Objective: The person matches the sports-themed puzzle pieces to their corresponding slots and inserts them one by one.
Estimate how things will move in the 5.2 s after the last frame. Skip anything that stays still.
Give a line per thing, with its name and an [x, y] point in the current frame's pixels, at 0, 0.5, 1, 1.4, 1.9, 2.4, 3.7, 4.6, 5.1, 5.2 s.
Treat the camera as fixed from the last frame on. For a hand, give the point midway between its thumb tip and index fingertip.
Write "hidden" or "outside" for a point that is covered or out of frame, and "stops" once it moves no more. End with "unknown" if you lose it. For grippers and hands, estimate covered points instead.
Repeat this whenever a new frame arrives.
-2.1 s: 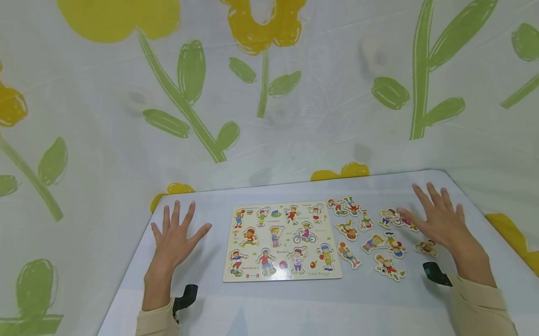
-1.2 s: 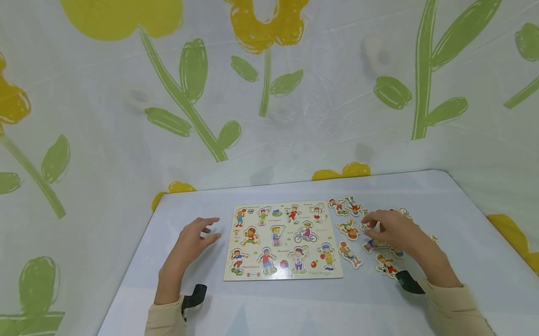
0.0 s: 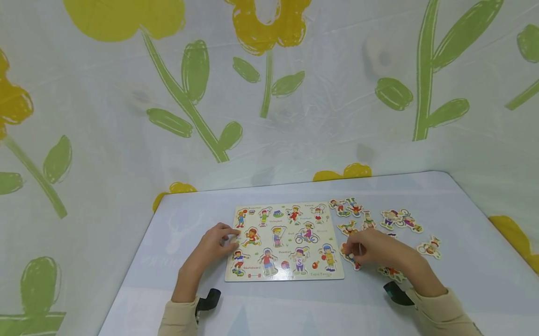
basketball player puzzle piece: [351, 256] [352, 255] [350, 253] [345, 249] [333, 245] [320, 238] [279, 232] [252, 225] [244, 220] [244, 220]
right hand: [349, 260] [351, 255] [349, 254] [344, 250] [332, 246] [316, 239] [276, 230] [248, 224] [242, 219] [241, 218]

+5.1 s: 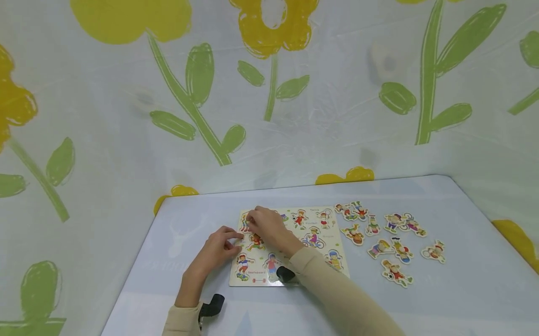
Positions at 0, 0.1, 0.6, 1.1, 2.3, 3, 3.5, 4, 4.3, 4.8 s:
right hand: [246, 223] [246, 222] [244, 221] [244, 221] [256, 226] [274, 231] [294, 234] [309, 230] [320, 221] [337, 212]

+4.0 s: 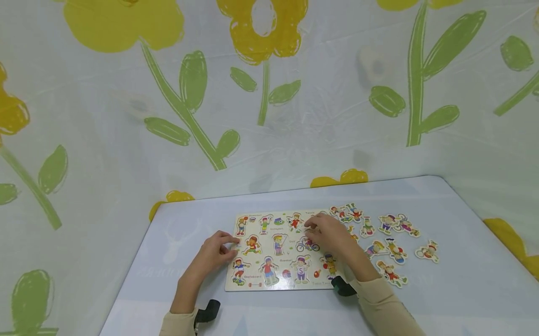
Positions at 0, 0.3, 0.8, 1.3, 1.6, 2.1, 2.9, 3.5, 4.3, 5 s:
skateboarder puzzle piece: [340, 214] [340, 214] [340, 214] [340, 214] [340, 214] [341, 214] [341, 215] [340, 214] [326, 222] [307, 232]
right hand: [304, 232] [315, 223] [332, 214] [336, 212] [336, 212] [337, 213] [338, 213] [339, 211] [323, 219] [304, 230]

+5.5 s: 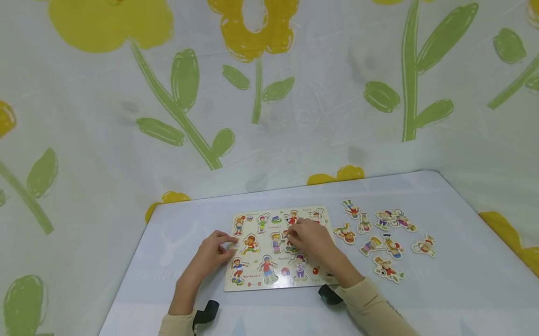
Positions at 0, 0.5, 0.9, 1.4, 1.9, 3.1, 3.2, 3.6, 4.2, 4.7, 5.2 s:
skateboarder puzzle piece: [291, 240] [274, 249] [263, 255] [251, 262] [240, 270] stops
right hand: [287, 238] [273, 247] [263, 252] [247, 262] [238, 266] [236, 268] [236, 268] [234, 271] [243, 268] [249, 260] [269, 250]

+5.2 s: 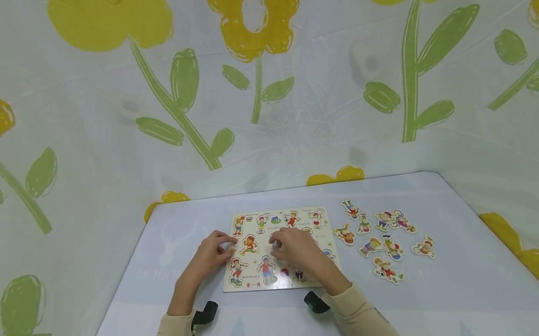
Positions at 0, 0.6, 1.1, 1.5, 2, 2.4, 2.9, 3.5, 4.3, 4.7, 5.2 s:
runner puzzle piece: [346, 235] [346, 235] [346, 235] [346, 235] [346, 234] [346, 233] [346, 232] [346, 232] [340, 229] [326, 232] [307, 236]
right hand: [269, 250] [299, 243] [320, 237] [336, 234] [342, 235] [345, 233] [343, 235] [343, 235] [339, 230] [326, 233] [304, 236]

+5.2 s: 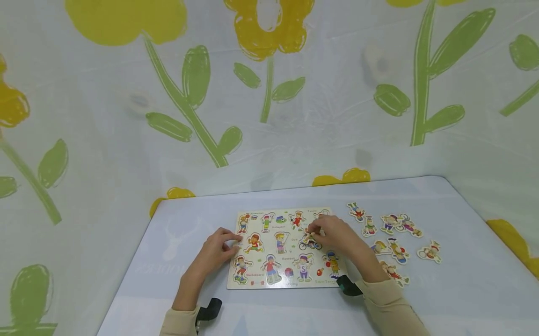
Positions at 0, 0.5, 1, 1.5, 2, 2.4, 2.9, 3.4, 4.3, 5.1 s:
runner puzzle piece: [312, 236] [295, 239] [275, 243] [266, 244] [255, 245] stops
right hand: [310, 236] [292, 238] [273, 244] [262, 244] [250, 246] [250, 245] [251, 244] [251, 245] [276, 245] [316, 220]

